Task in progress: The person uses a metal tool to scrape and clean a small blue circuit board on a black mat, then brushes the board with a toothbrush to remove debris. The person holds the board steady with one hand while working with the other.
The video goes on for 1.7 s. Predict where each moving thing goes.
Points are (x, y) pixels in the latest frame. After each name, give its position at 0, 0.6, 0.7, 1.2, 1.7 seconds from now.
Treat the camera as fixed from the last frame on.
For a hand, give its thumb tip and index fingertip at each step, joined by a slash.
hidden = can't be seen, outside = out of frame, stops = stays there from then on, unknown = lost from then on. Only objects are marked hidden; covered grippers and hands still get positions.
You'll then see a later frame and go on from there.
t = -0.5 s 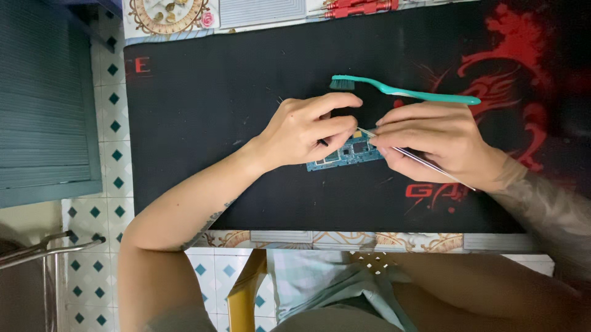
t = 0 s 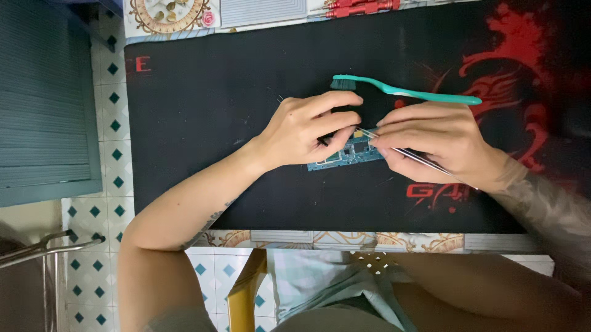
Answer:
metal tweezers: (416, 158) (414, 150) (408, 148) (414, 151) (439, 162)
small black component: hidden hidden hidden (307, 106) (271, 147)
left hand: (350, 118)/(354, 125) (334, 116)/(351, 103) (319, 116)/(346, 99) (329, 86)/(318, 94) (272, 158)/(277, 149)
right hand: (378, 143)/(375, 140) (376, 140)/(370, 136) (373, 141)/(368, 136) (380, 142)/(375, 135) (404, 159)/(410, 142)

